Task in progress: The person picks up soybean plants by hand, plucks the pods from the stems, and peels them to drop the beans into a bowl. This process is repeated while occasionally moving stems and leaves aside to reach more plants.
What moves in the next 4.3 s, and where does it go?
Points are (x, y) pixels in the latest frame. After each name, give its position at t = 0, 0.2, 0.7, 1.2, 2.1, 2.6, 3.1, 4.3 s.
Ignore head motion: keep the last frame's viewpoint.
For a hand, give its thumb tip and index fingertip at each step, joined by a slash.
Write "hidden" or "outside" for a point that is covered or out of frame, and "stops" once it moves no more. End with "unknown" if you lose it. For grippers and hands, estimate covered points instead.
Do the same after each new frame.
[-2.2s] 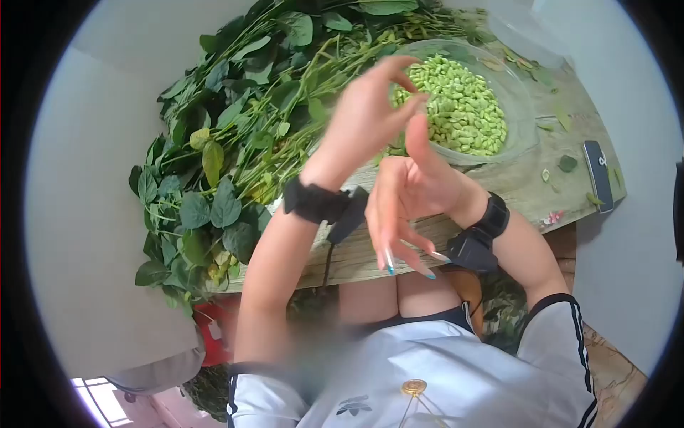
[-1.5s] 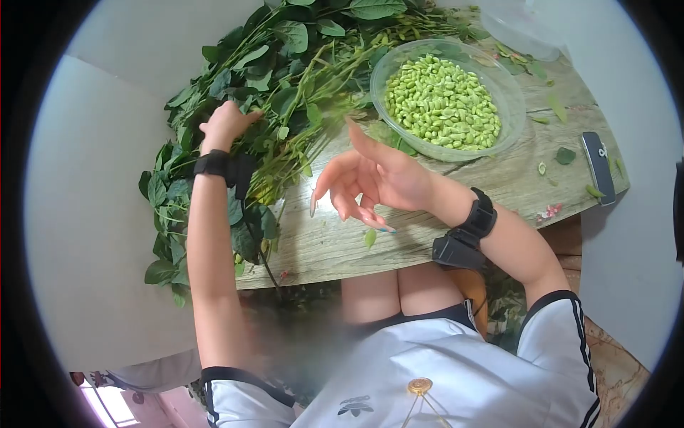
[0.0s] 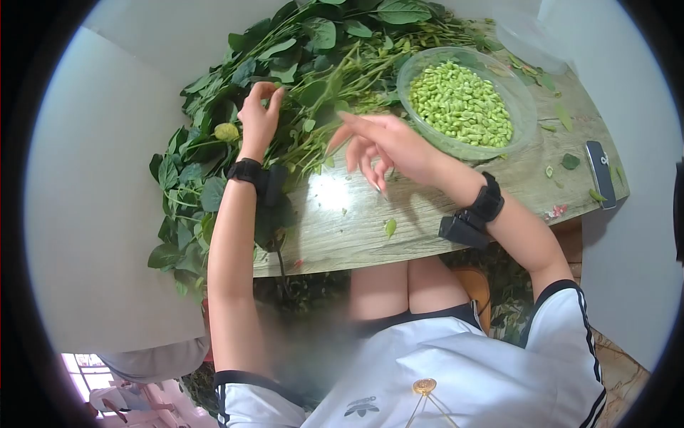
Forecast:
leafy soybean plant: (283, 91) (278, 92) (270, 103) (275, 104) (288, 94) (288, 96) (291, 106) (291, 106)
green soybean pod: hidden hidden hidden hidden hidden (283, 117) (360, 123) (358, 139)
left hand: (282, 89)/(274, 88) (282, 92)/(279, 87) (279, 107)/(276, 98) (271, 117)/(277, 112) (286, 100)/(285, 101) (289, 97)/(284, 87) (336, 111)/(356, 152) (336, 138)/(342, 163)
right hand: (348, 108)/(334, 154) (287, 86)/(307, 119) (282, 92)/(299, 113) (283, 110)/(288, 107) (305, 94)/(314, 97) (290, 116)/(290, 109) (360, 130)/(353, 87) (362, 153)/(367, 138)

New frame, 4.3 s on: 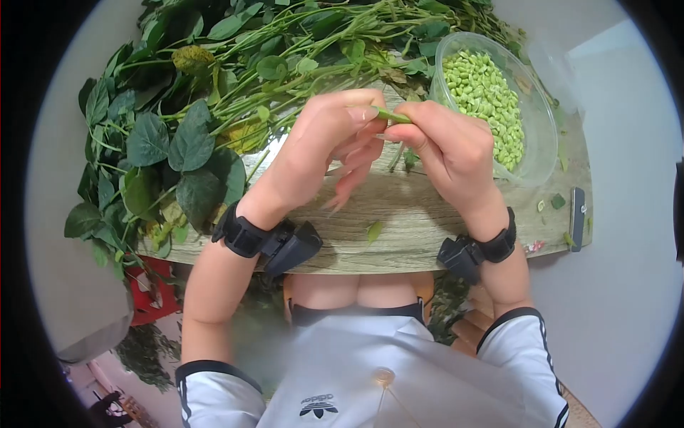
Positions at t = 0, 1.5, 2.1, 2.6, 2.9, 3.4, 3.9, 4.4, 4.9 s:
green soybean pod: (391, 116) (390, 125) (369, 98) (378, 107) (376, 104) (405, 171) hidden hidden hidden
left hand: (365, 104)/(356, 144) (391, 132)/(365, 141) (342, 62)/(360, 88) (367, 80)/(359, 119) (368, 93)/(360, 124) (411, 184)/(376, 194) (203, 14)/(207, 66) (367, 81)/(369, 132) (360, 80)/(362, 128)
right hand: (384, 137)/(398, 116) (390, 119)/(364, 113) (409, 113)/(379, 145) (375, 125)/(374, 140) (389, 114)/(373, 147) (418, 88)/(393, 131) (404, 102)/(399, 165) (526, 81)/(538, 129) (534, 87)/(516, 110)

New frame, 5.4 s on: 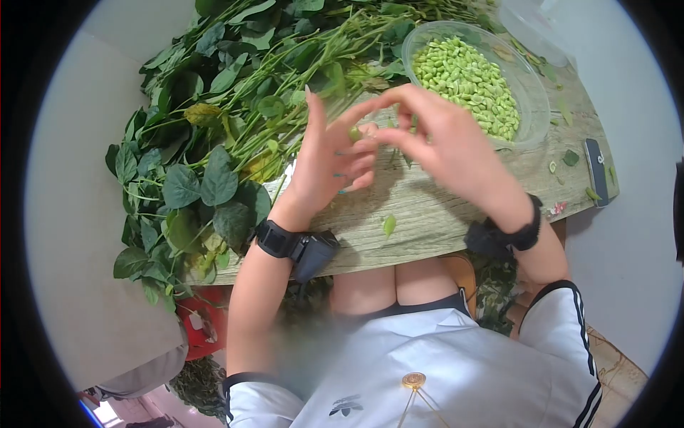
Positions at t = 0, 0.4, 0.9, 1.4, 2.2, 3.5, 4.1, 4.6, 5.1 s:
soybean stem with pods: hidden hidden hidden hidden (293, 88) (293, 88) (283, 95) (272, 99) (256, 93)
shelled green bean: (355, 135) (356, 129) (374, 103) (472, 61) hidden hidden hidden hidden hidden
left hand: (304, 87)/(380, 109) (325, 89)/(365, 100) (327, 95)/(376, 124) (321, 90)/(377, 128) (329, 91)/(378, 134) (308, 122)/(298, 95) (255, 118)/(268, 112) (248, 121)/(245, 106) (236, 125)/(230, 113)
right hand: (383, 128)/(402, 124) (364, 135)/(372, 122) (375, 109)/(383, 98) (482, 54)/(487, 58) (598, 67)/(577, 76) (339, 73)/(340, 63) (322, 92)/(330, 87) (292, 121)/(290, 109) (270, 109)/(280, 98)

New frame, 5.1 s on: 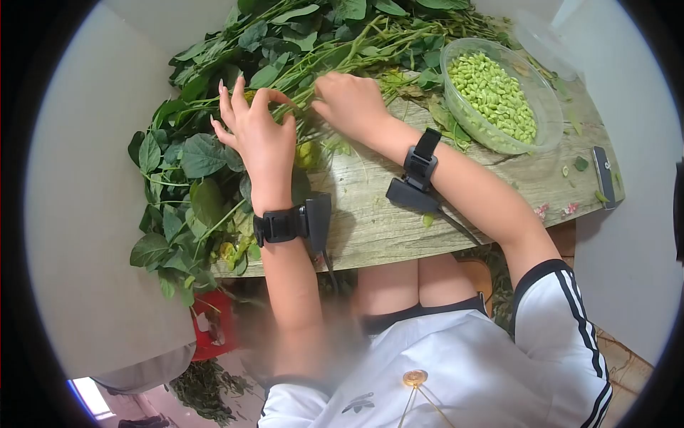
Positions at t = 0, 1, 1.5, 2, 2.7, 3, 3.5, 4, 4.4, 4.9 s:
soybean stem with pods: (307, 88) (311, 87) (319, 82) (310, 86) (303, 84) (318, 79) (329, 84) (336, 77) stops
green soybean pod: hidden (317, 97) (326, 95) (384, 129) (391, 138) (393, 143) (393, 143) hidden hidden hidden
green soybean pod: hidden hidden hidden (322, 103) (311, 105) (333, 95) (398, 116) (422, 116) (411, 122) (407, 122)
left hand: (284, 116)/(281, 104) (306, 100)/(299, 101) (306, 93)/(305, 95) (306, 95)/(299, 91) (304, 95)/(298, 90) (319, 89)/(309, 83) (373, 80)/(351, 85) (406, 115)/(422, 147) (397, 106)/(407, 143) (395, 120)/(416, 139)
right hand: (317, 106)/(327, 96) (324, 103)/(339, 102) (338, 96)/(343, 99) (385, 134)/(384, 120) (314, 110)/(333, 104) (338, 106)/(359, 108) (412, 126)/(412, 124) (427, 128)/(417, 94) (420, 138)/(411, 113) (432, 135)/(416, 116)

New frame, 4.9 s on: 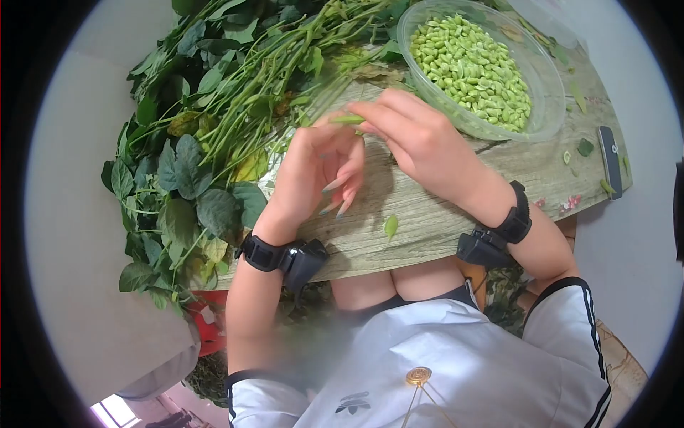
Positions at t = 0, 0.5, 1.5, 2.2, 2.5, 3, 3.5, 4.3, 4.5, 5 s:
green soybean pod: (347, 120) (345, 123) (348, 128) (354, 129) (353, 126) (356, 125) (365, 134) (349, 139) (349, 137) (359, 143)
left hand: (329, 121)/(363, 139) (325, 122)/(359, 144) (329, 124)/(359, 137) (340, 133)/(358, 146) (339, 134)/(355, 137) (354, 127)/(361, 144) (367, 140)/(372, 160) (362, 144)/(370, 156) (360, 139)/(373, 157) (338, 109)/(374, 137)
right hand: (384, 132)/(358, 111) (384, 134)/(360, 118) (380, 140)/(370, 129) (365, 117)/(362, 149) (369, 113)/(377, 143) (371, 109)/(360, 141) (370, 122)/(384, 139) (361, 134)/(374, 144) (361, 131)/(382, 143) (364, 128)/(378, 143)

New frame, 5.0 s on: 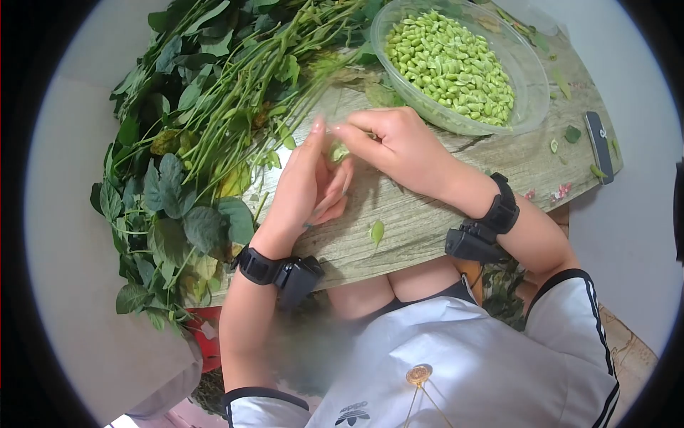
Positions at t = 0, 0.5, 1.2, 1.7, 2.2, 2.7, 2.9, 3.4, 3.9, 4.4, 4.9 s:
green soybean pod: hidden hidden (331, 137) (331, 137) (331, 137) (331, 137) (331, 129) (331, 106) (344, 123) (336, 115) (337, 128)
green soybean pod: (338, 150) (350, 138) hidden hidden hidden hidden hidden hidden hidden hidden hidden
shelled green bean: hidden (314, 127) hidden hidden outside hidden hidden hidden hidden hidden hidden
left hand: (314, 117)/(353, 142) (342, 144)/(355, 171) (279, 125)/(297, 142) (327, 117)/(304, 121) outside (322, 143)/(307, 124) (323, 143)/(310, 126) (306, 104)/(310, 106) (321, 110)/(340, 150) (304, 99)/(323, 155) (314, 106)/(310, 160)
right hand: (341, 134)/(357, 148) (349, 115)/(349, 147) (567, 33)/(614, 208) (428, 69)/(379, 224) (429, 133)/(389, 304) (482, 59)/(403, 242) (375, 91)/(374, 213) (327, 141)/(348, 148) (350, 111)/(349, 124) (346, 125)/(349, 120) (342, 135)/(350, 127)

